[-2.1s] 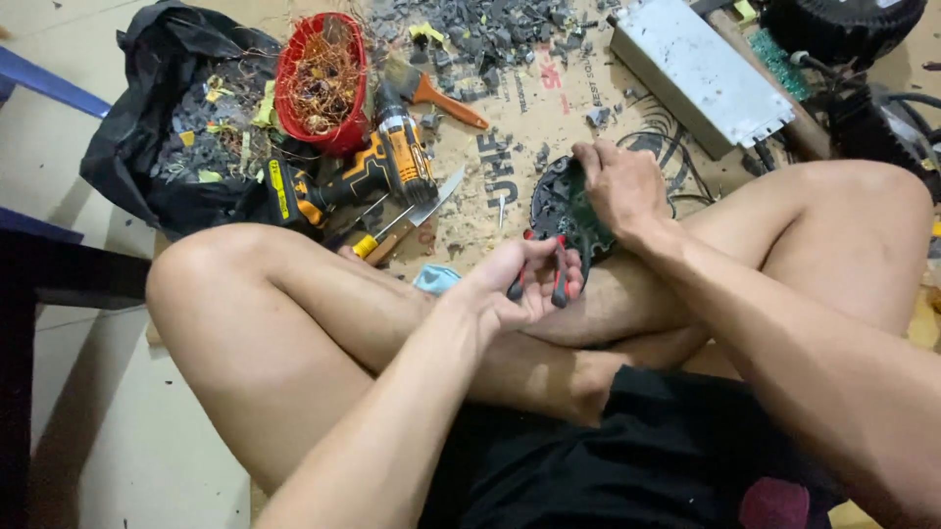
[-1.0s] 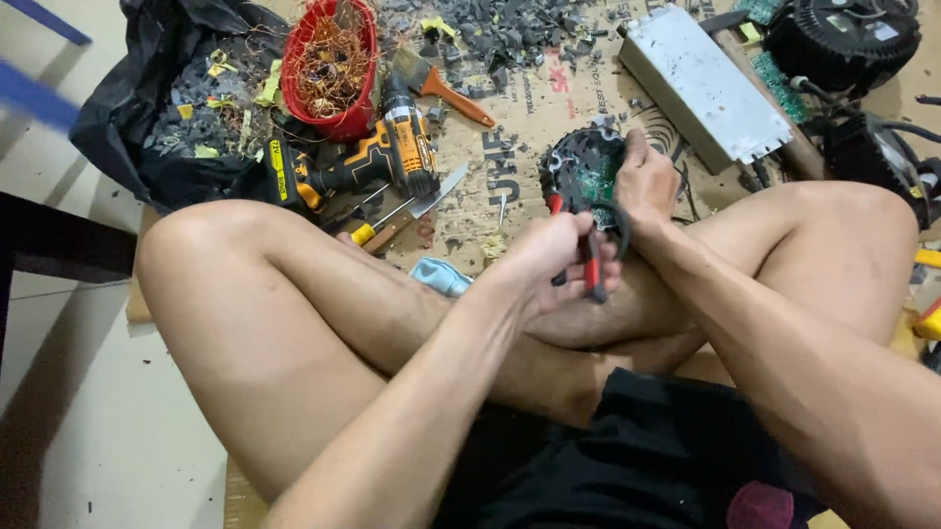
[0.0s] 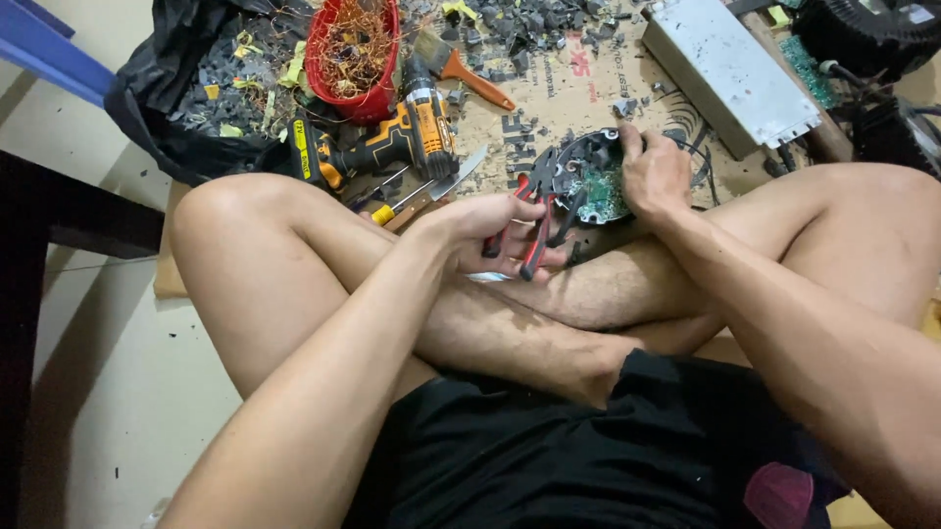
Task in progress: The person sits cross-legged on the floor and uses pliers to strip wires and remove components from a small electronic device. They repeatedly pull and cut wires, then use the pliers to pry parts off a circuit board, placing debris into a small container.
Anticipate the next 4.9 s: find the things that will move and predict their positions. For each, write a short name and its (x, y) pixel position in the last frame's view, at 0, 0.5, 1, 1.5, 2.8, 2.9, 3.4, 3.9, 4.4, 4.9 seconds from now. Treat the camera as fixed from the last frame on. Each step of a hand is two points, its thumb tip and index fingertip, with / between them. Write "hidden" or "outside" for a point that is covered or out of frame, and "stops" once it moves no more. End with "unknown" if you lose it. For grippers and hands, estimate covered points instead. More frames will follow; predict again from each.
red and black pliers: (526, 215) (528, 193) (528, 205) (534, 199) (527, 204) (528, 215) (526, 245) (523, 236) (528, 216) (510, 211)
round black device with green circuit board and cable: (597, 178) (590, 200) (588, 188) (590, 190) (597, 194) (592, 197) (589, 203) (589, 202) (593, 198) (595, 193)
left hand: (535, 211)/(546, 226) (513, 218)/(506, 211) (500, 216)/(498, 225) (503, 214)/(501, 221) (528, 218)/(516, 233) (530, 221)/(518, 234) (533, 232)/(526, 256) (543, 233)/(532, 242) (508, 231)/(499, 231) (492, 222)/(488, 206)
right hand: (623, 126)/(627, 145) (603, 139)/(617, 130) (572, 189)/(603, 140) (558, 183)/(608, 133) (588, 195)/(612, 140) (581, 197)/(605, 138) (576, 209)/(593, 146) (585, 179)/(585, 149) (589, 140)/(598, 158) (598, 137)/(600, 151)

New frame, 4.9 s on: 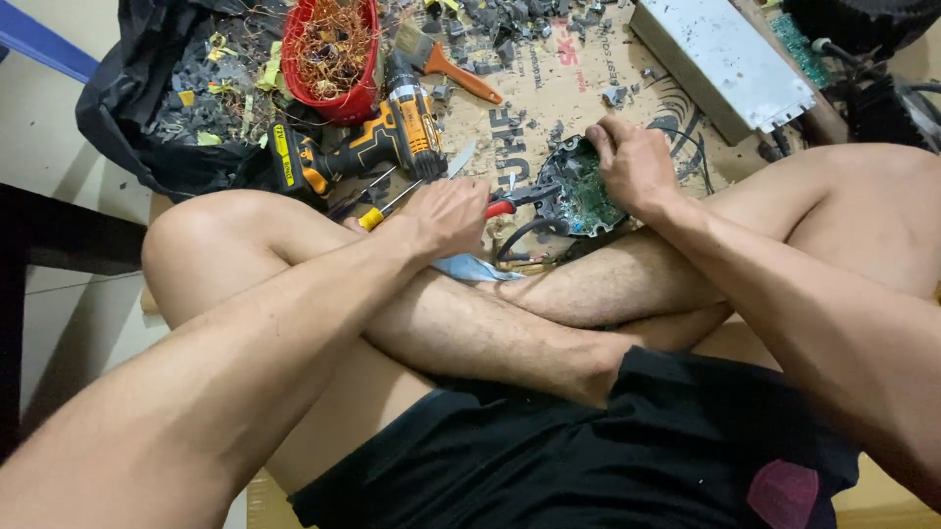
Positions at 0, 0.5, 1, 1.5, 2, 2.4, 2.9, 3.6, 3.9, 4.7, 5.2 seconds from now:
red and black pliers: (498, 207) (493, 192) (488, 199) (458, 172) (458, 165) (474, 157) (487, 147) (521, 243) (542, 251) (528, 213) (509, 202)
round black device with green circuit board and cable: (584, 187) (587, 182) (579, 189) (572, 183) (582, 186) (586, 187) (588, 189) (589, 164) (592, 157) (595, 148) (585, 159)
left hand: (480, 219)/(476, 203) (490, 206)/(479, 204) (471, 225)/(467, 222) (484, 188)/(472, 171) (493, 182)/(482, 165) (504, 170)/(474, 168) (515, 162)/(481, 160) (542, 233)/(535, 253) (571, 223)/(576, 237) (564, 182)/(566, 207) (481, 207)/(480, 217)
right hand: (585, 129)/(587, 143) (587, 127)/(584, 143) (584, 149)/(585, 138) (595, 186)/(580, 170) (582, 169)/(569, 159) (580, 172)/(567, 150) (579, 175)/(569, 153) (611, 134)/(627, 135) (620, 123)/(627, 122) (634, 109)/(648, 122) (585, 177)/(582, 165)

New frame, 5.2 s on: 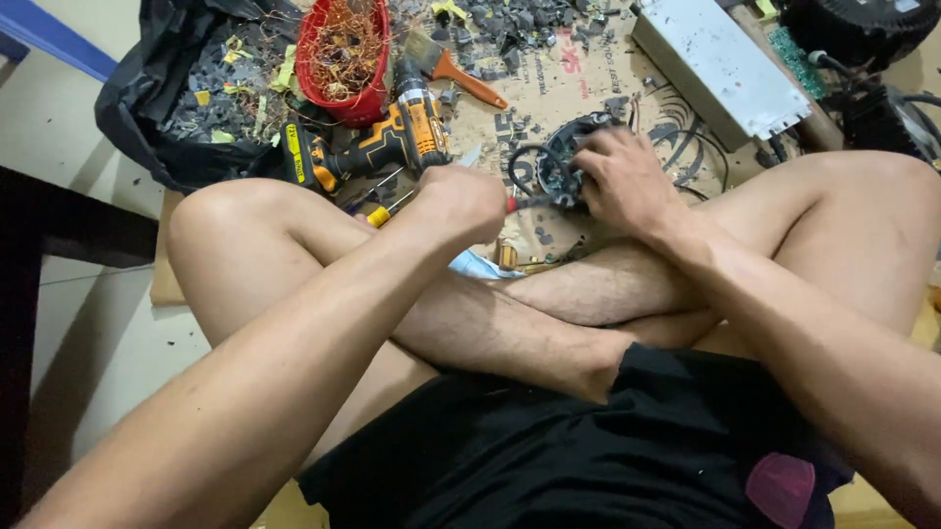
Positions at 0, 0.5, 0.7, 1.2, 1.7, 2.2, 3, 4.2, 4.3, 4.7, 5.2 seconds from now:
red and black pliers: (510, 204) (468, 189) (465, 190) (508, 188) (464, 175) (506, 216) (525, 179) (533, 200) (532, 202) (533, 216) (542, 218)
round black device with green circuit board and cable: (584, 163) (597, 166) (597, 167) (593, 161) (583, 165) (583, 178) (606, 154) (593, 158) (589, 163) (588, 177) (602, 183)
left hand: (483, 209)/(482, 219) (501, 186)/(498, 194) (511, 194)/(505, 197) (484, 214)/(477, 212) (514, 178)/(487, 173) (520, 203)/(500, 206) (511, 196)/(499, 198) (526, 229)/(521, 236) (521, 235)/(515, 233) (541, 251)/(533, 239) (553, 249)/(561, 243)
right hand: (584, 181)/(581, 169) (584, 182)/(580, 167) (586, 180)/(583, 166) (619, 140)/(626, 111) (618, 165)/(629, 137) (600, 121)/(630, 151) (652, 114)/(663, 140) (565, 206)/(608, 98) (573, 222)/(586, 101) (564, 226)/(585, 128) (561, 214)/(616, 129)

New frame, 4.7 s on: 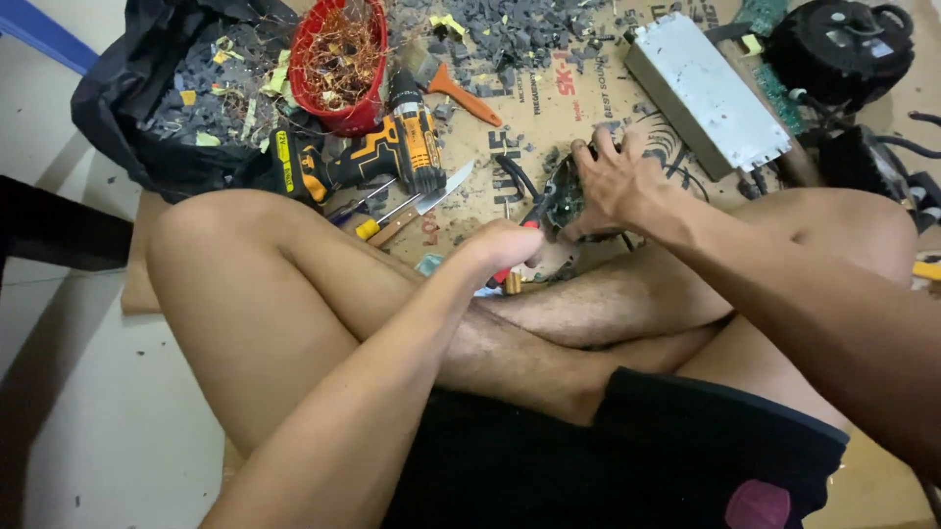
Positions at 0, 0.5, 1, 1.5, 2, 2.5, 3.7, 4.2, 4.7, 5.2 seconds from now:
red and black pliers: (526, 231) (523, 240) (525, 258) (524, 266) (521, 278) (498, 265) (433, 220) stops
round black device with green circuit board and cable: (581, 194) (593, 201) (595, 206) (595, 205) (592, 204) (591, 198) (597, 186) stops
amber-handled screwdriver: (512, 272) (512, 272) (512, 272) (512, 272) (512, 272) (512, 272) hidden (540, 193) (559, 183) (550, 184)
left hand: (533, 267)/(524, 253) (546, 265)/(552, 259) (558, 271)/(554, 263) (554, 283)/(559, 278) (545, 291)/(551, 286) (534, 248)/(525, 241) (517, 234)/(503, 212) (529, 184)/(513, 196) (557, 184)/(531, 198) (549, 181)/(537, 209)
right hand: (555, 241)/(580, 146) (552, 229)/(609, 148) (550, 241)/(606, 152) (554, 247)/(607, 155) (546, 249)/(598, 156) (547, 230)/(612, 147) (568, 184)/(632, 154) (570, 192)/(634, 160) (574, 173)/(631, 153) (579, 176)/(630, 173)

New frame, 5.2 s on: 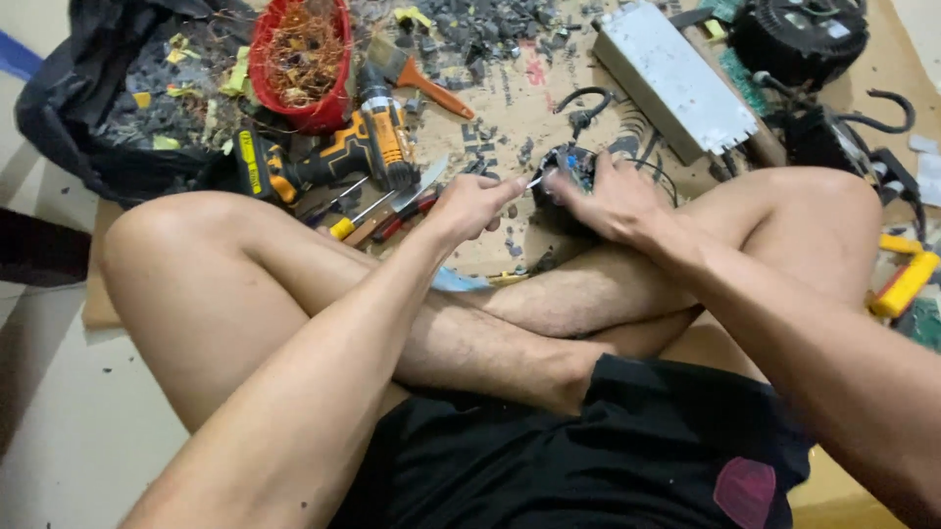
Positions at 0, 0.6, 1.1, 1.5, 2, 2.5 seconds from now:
round black device with green circuit board and cable: (573, 184) (569, 198) (566, 205) (557, 205) (543, 211) (540, 209)
amber-handled screwdriver: (520, 187) (530, 193) (522, 192) (458, 218) hidden hidden
left hand: (521, 182)/(511, 211) (534, 186)/(511, 211) (520, 182)/(500, 222) (473, 212)/(461, 227) (507, 226)/(518, 208) (508, 228)/(515, 226)
right hand: (551, 176)/(600, 171) (563, 178)/(597, 197) (559, 180)/(594, 199) (543, 210)/(599, 148) (515, 246)/(578, 165) (530, 227)/(559, 157)

